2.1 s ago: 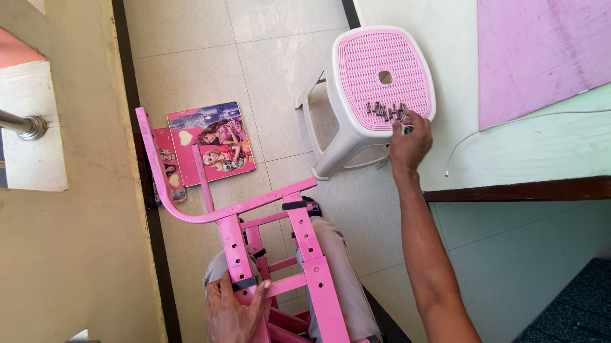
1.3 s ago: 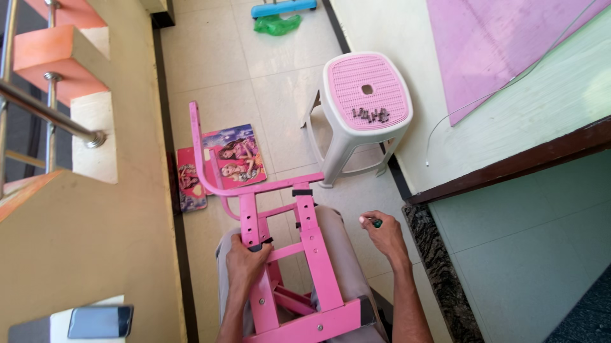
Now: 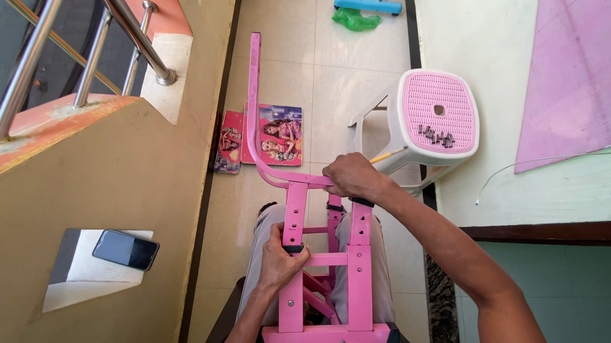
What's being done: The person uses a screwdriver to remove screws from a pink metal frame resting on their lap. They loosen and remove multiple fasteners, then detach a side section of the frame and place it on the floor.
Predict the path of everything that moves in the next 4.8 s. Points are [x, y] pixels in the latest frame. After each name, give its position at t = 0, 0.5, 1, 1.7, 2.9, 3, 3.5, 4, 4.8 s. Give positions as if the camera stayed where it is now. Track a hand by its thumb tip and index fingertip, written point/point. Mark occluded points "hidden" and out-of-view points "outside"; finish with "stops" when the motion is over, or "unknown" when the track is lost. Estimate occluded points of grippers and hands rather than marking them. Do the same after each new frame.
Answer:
curved pink metal side section: [297, 178] [303, 153] [325, 123] [306, 151] [235, 123] [227, 128] [236, 155] [239, 162] [239, 161]
green and yellow screwdriver: [376, 160] [373, 132] [401, 122] [392, 127] [396, 229] [396, 241] [394, 260] [400, 254] [384, 246]
black plastic collar: [362, 201] [366, 174] [383, 161] [376, 180] [354, 209] [355, 218] [356, 234] [358, 235] [357, 240]
left hand: [306, 246]/[291, 228] [311, 253]/[295, 236] [307, 253]/[295, 235] [301, 173]/[303, 175] [242, 134]/[253, 138] [231, 138]/[245, 145] [239, 164]/[250, 172] [244, 170]/[253, 180] [243, 170]/[255, 181]
right hand: [326, 194]/[335, 178] [325, 165]/[333, 158] [347, 144]/[356, 137] [336, 160]/[346, 155] [361, 211]/[360, 210] [361, 217]/[360, 218] [363, 236]/[358, 238] [363, 244]/[362, 240] [361, 248]/[354, 238]

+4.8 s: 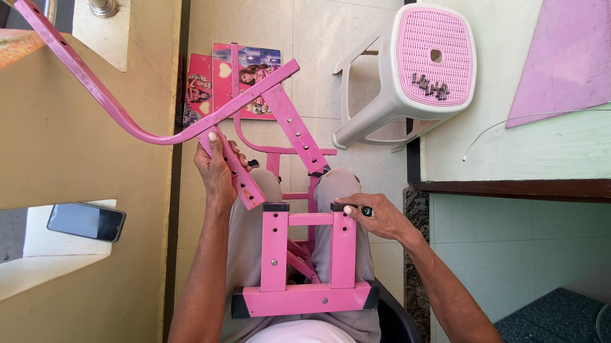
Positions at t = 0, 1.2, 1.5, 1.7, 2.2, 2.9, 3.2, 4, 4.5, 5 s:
pink metal chair frame: [308, 248] [308, 248] [308, 248] [308, 248] [306, 219] [290, 190] [290, 187] [272, 202] [254, 291] [335, 265]
curved pink metal side section: [205, 124] outside [293, 5] outside outside [282, 80] [282, 81] [282, 175] stops
green and yellow screwdriver: [368, 212] [393, 130] [383, 138] [373, 133] [359, 92] [330, 142] [332, 145] [401, 147] [396, 174] hidden
black plastic collar: [340, 207] [345, 205] [345, 205] [345, 205] [345, 205] hidden hidden [338, 213] [318, 307] [267, 256]
left hand: [211, 134]/[226, 146] [287, 54]/[282, 59] [262, 96]/[246, 84] [269, 156]/[265, 156] [297, 224]/[277, 203] [274, 192]/[256, 192] [272, 190]/[255, 191] [255, 199]/[232, 189] [233, 240]/[210, 223] [127, 251]/[140, 181]
right hand: [344, 214]/[337, 204] [365, 105]/[357, 100] [369, 91]/[359, 95] [365, 85]/[357, 92] [354, 45]/[348, 55] [313, 117]/[312, 122] [316, 118]/[317, 121] [373, 96]/[371, 92] [366, 128]/[367, 122] [413, 165]/[395, 153]

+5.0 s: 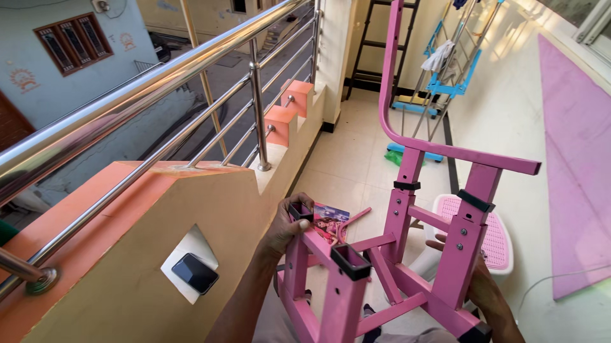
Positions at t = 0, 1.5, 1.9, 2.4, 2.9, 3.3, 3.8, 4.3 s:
pink metal chair frame: [387, 272] [401, 323] [410, 307] [384, 316] [364, 330] [363, 331] [364, 326] [365, 327]
green and yellow screwdriver: hidden hidden hidden outside outside outside [427, 337] [434, 339]
black plastic collar: [350, 261] [335, 283] [343, 267] hidden hidden hidden hidden hidden
left hand: [309, 224]/[309, 210] [314, 245]/[330, 256] [400, 287]/[401, 277] [360, 308]/[361, 286] [339, 325]/[342, 310] [340, 328]/[339, 311] [329, 266]/[332, 266] [340, 271]/[341, 273]
right hand: [448, 256]/[436, 250] [432, 317]/[446, 323] [432, 306]/[449, 319] [397, 328]/[421, 334] outside outside/[405, 340] [399, 290]/[397, 294] [400, 301]/[401, 307]

